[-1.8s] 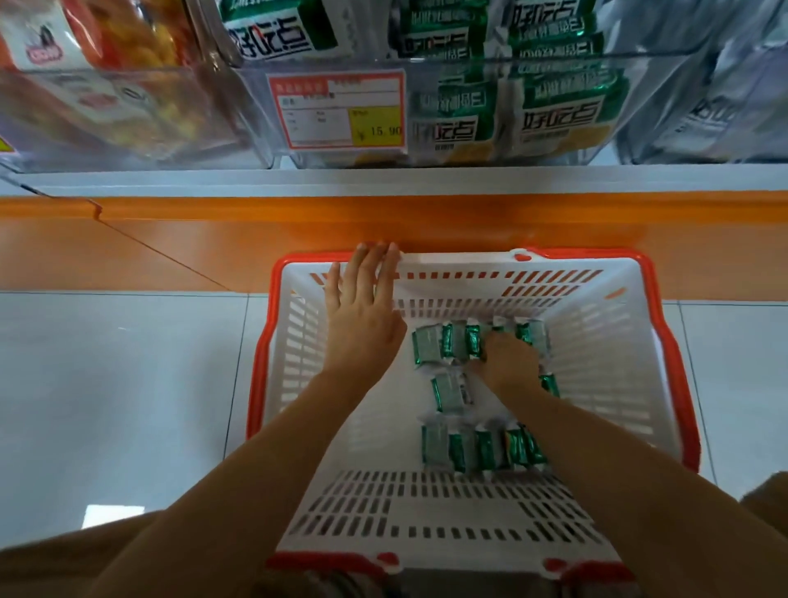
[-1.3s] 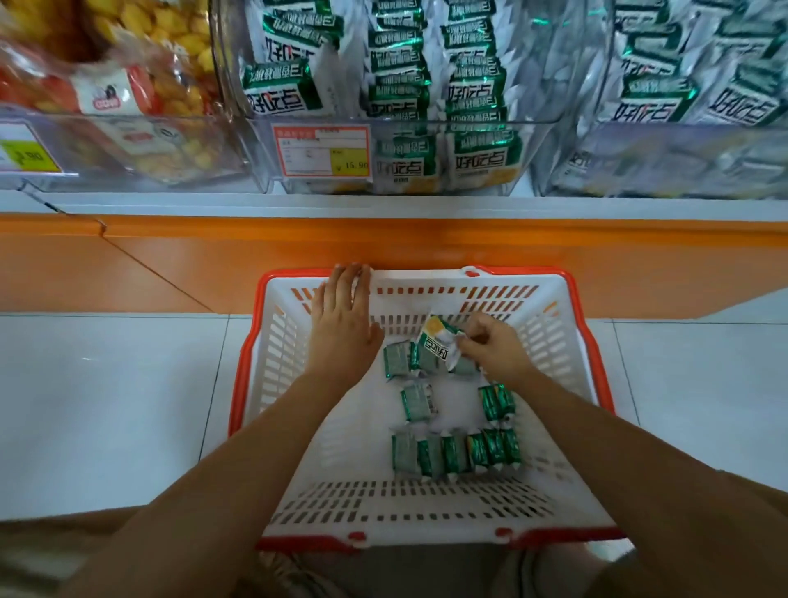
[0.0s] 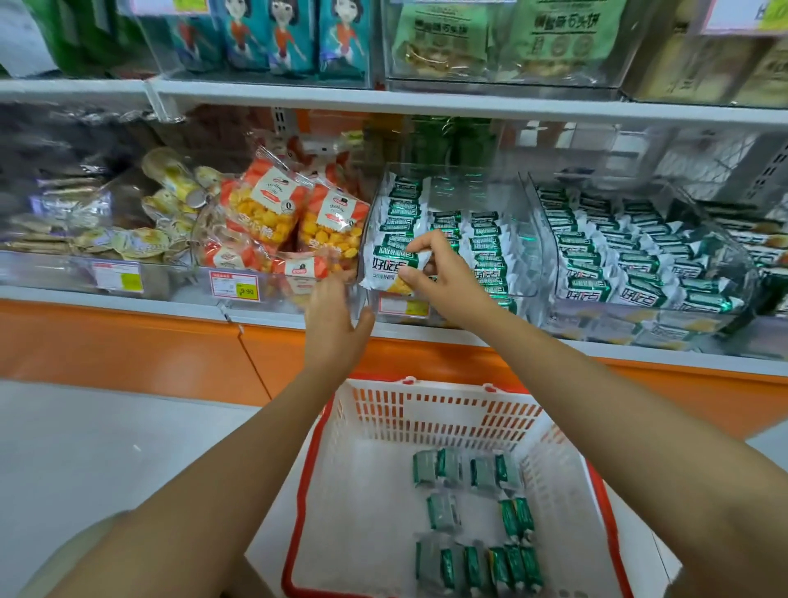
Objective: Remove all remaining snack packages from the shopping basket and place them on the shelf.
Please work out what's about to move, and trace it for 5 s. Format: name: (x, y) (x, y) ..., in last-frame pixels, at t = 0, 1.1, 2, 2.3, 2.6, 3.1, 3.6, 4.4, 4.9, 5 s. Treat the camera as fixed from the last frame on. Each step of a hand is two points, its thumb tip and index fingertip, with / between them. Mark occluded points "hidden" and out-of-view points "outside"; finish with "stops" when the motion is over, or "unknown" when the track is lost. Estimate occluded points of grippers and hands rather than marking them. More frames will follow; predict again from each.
green and white snack packet: (395, 269) (455, 241) (457, 214) (447, 201) stops
left hand: (368, 305)/(354, 279) (424, 278)/(409, 232) (423, 213)/(406, 193) (420, 210)/(400, 198) (415, 214)/(396, 201) (415, 216)/(391, 201) (410, 223)/(398, 205) (429, 408)/(434, 375) (408, 417)/(409, 374) (403, 417)/(406, 375)
right hand: (403, 266)/(409, 251) (460, 240)/(469, 220) (469, 212)/(476, 197) (452, 201)/(455, 189) (455, 203)/(461, 192) (447, 205)/(465, 192) (445, 202)/(466, 182) (478, 390)/(474, 385) (444, 470)/(444, 444) (435, 471)/(440, 440)

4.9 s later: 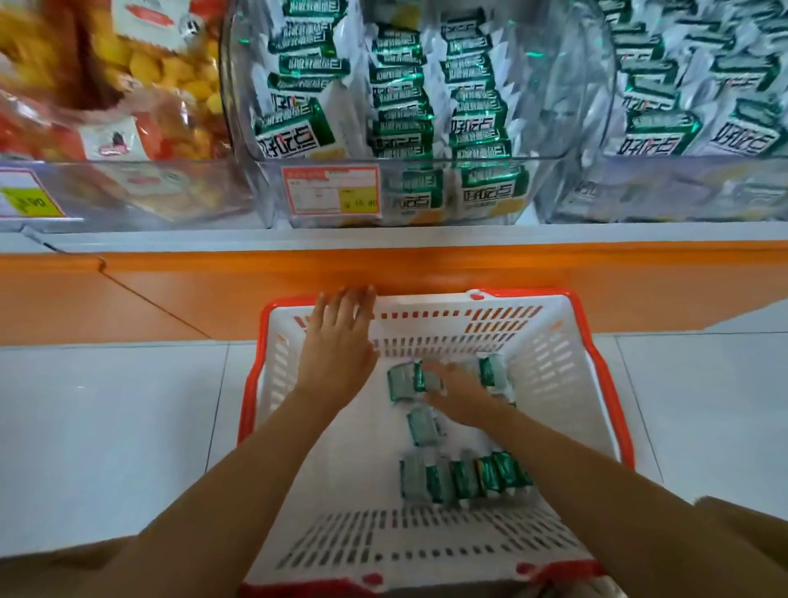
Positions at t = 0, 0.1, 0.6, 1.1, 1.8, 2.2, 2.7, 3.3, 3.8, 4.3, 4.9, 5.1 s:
green and white snack packet: (426, 377) (426, 377) (434, 382) (441, 353) (431, 246) (433, 12) (398, 14) outside outside stops
left hand: (372, 345)/(367, 292) (368, 346)/(364, 293) (371, 344)/(365, 294) (384, 348)/(378, 309) (421, 260)/(400, 233) (339, 135)/(320, 68) (336, 143)/(316, 71) (333, 145)/(316, 77) (371, 232)/(367, 183) (387, 337)/(390, 286) (373, 341)/(367, 289) (372, 341)/(369, 291)
right hand: (424, 392)/(421, 360) (414, 393)/(416, 355) (440, 387)/(440, 381) (445, 363)/(441, 335) (445, 261)/(454, 221) (439, 12)/outside (398, 9)/outside (396, 4)/outside (421, 91)/(425, 96) (439, 296)/(434, 289) (430, 411)/(428, 398) (427, 423)/(431, 405)

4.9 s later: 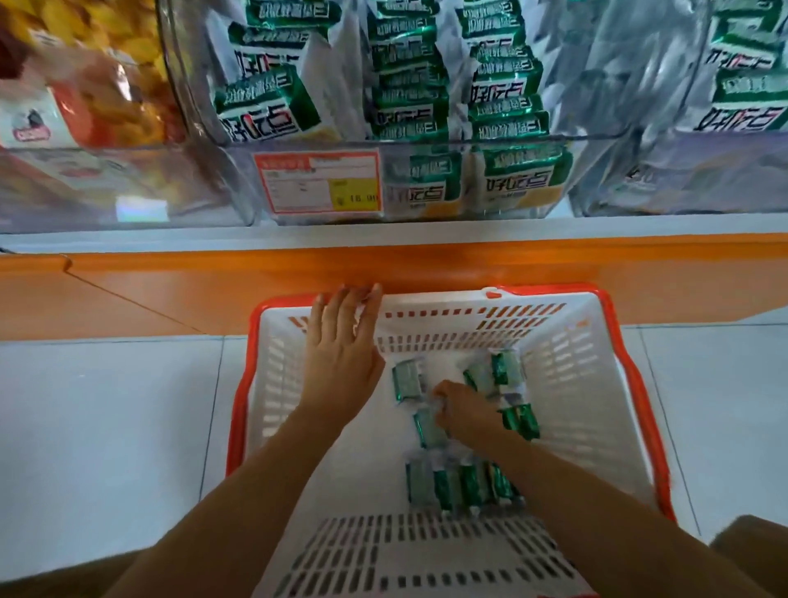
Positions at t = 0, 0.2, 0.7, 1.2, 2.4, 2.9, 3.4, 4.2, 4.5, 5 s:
green and white snack packet: (431, 427) (433, 434) (436, 368) (434, 288) outside outside outside stops
left hand: (377, 343)/(370, 287) (376, 343)/(371, 289) (403, 393)/(405, 320) (420, 307)/(401, 295) (327, 134)/(306, 33) (322, 136)/(303, 33) (392, 324)/(416, 273) (348, 352)/(339, 296) (348, 341)/(339, 294) (349, 341)/(337, 295)
right hand: (439, 412)/(436, 397) (435, 423)/(439, 403) (439, 357)/(449, 348) (442, 324)/(454, 275) outside outside (473, 152)/(463, 118) (435, 400)/(438, 378) (417, 383)/(434, 380) (411, 388)/(429, 386)

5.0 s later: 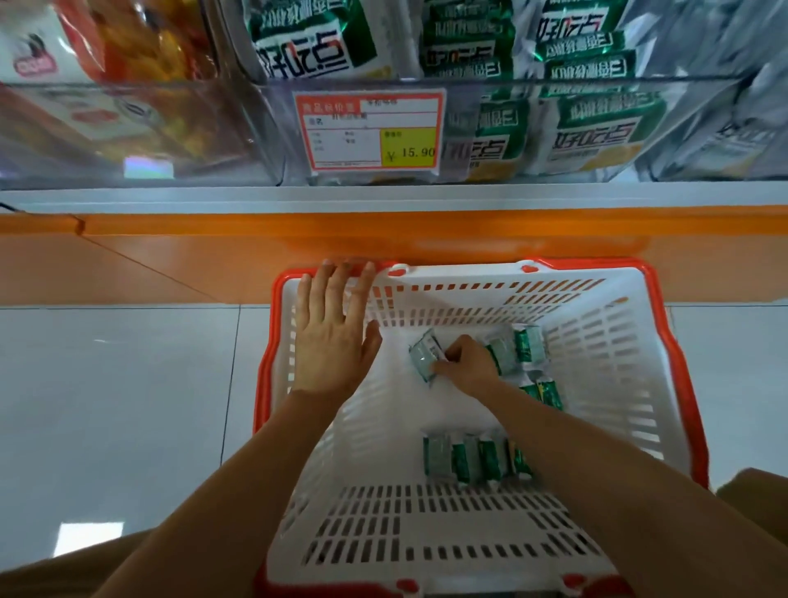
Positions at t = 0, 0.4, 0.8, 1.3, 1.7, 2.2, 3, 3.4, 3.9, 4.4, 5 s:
green and white snack packet: (427, 355) (428, 339) (464, 316) (562, 98) outside outside outside stops
green and white snack packet: (529, 345) (529, 345) (529, 345) (529, 345) (529, 345) (529, 345) (529, 345) (529, 345) (526, 340) (500, 356) (505, 324)
left hand: (375, 314)/(364, 264) (425, 351)/(398, 297) (485, 348)/(457, 338) (507, 204)/(447, 125) (402, 96)/outside (392, 106)/outside (458, 247)/(463, 174) (478, 303)/(476, 234) (434, 322)/(437, 270) (430, 319)/(438, 267) (456, 333)/(451, 292)
right hand: (432, 362)/(451, 360) (433, 339)/(441, 326) (496, 339)/(493, 310) (619, 149)/(690, 14) outside outside outside (541, 305)/(543, 307) (517, 344)/(527, 324) (493, 368)/(511, 346) (508, 335)/(514, 302)

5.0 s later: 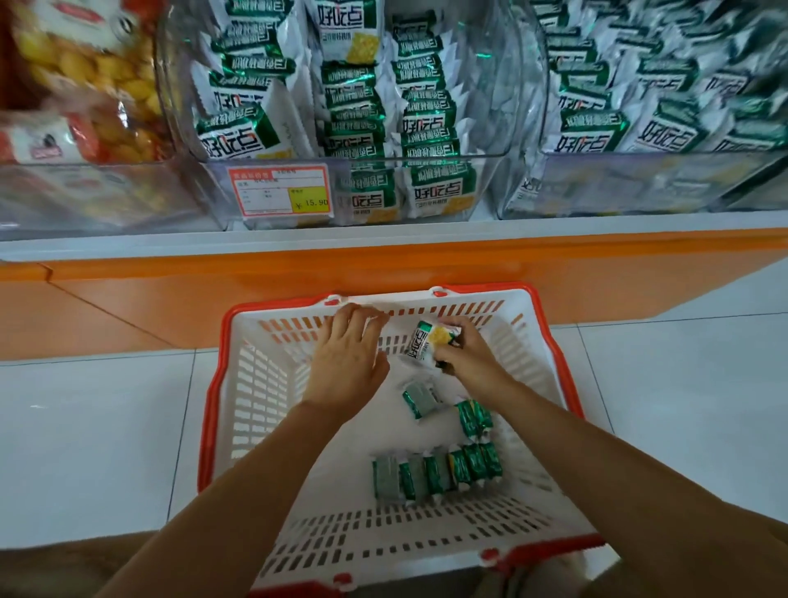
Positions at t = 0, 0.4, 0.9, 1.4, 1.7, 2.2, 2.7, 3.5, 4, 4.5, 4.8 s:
green and white snack packet: (432, 344) (407, 323) (381, 132) (373, 40) (365, 43) (362, 47) (351, 40) stops
green and white snack packet: (422, 398) (422, 398) (422, 398) (422, 398) (422, 398) (422, 398) (422, 398) (422, 398) (413, 401) (410, 420) (410, 426)
left hand: (384, 350)/(379, 316) (399, 325)/(386, 318) (311, 191)/(291, 128) (300, 164)/(275, 83) (301, 162)/(277, 83) (300, 168)/(272, 80) (367, 275)/(372, 226) (352, 354)/(349, 299) (343, 343)/(345, 295) (349, 345)/(347, 297) (349, 346)/(347, 297)
right hand: (432, 351)/(434, 323) (411, 326)/(416, 293) (397, 141)/(418, 94) (371, 32)/outside (355, 45)/(381, 14) (354, 46)/outside (368, 130)/(375, 111) (424, 376)/(429, 368) (421, 391)/(431, 380) (417, 412)/(414, 387) (423, 415)/(418, 409)

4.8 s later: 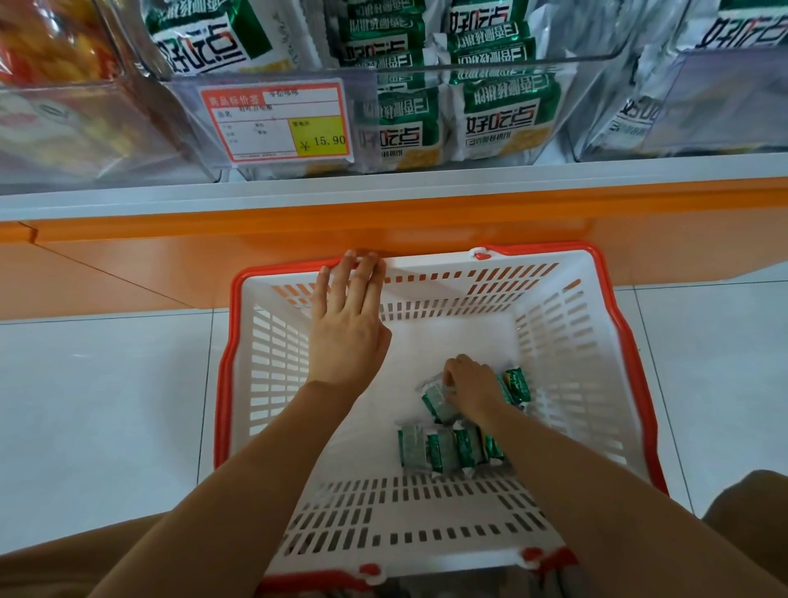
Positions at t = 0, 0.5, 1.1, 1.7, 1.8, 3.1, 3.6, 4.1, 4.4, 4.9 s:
green and white snack packet: (440, 398) (430, 398) (434, 390) (426, 267) (421, 255) outside outside outside outside hidden
left hand: (374, 315)/(371, 261) (376, 316)/(372, 261) (378, 321)/(373, 261) (403, 273)/(391, 268) (394, 258)/(380, 257) (321, 70)/outside (398, 224)/(411, 169) (411, 310)/(401, 252) (392, 322)/(386, 266) (388, 321)/(385, 265)
right hand: (453, 385)/(448, 379) (438, 397)/(437, 380) (432, 377)/(442, 368) (443, 258)/(440, 253) (432, 269)/(436, 226) outside outside (476, 299)/(470, 289) (473, 362)/(479, 351) (494, 374)/(492, 358)

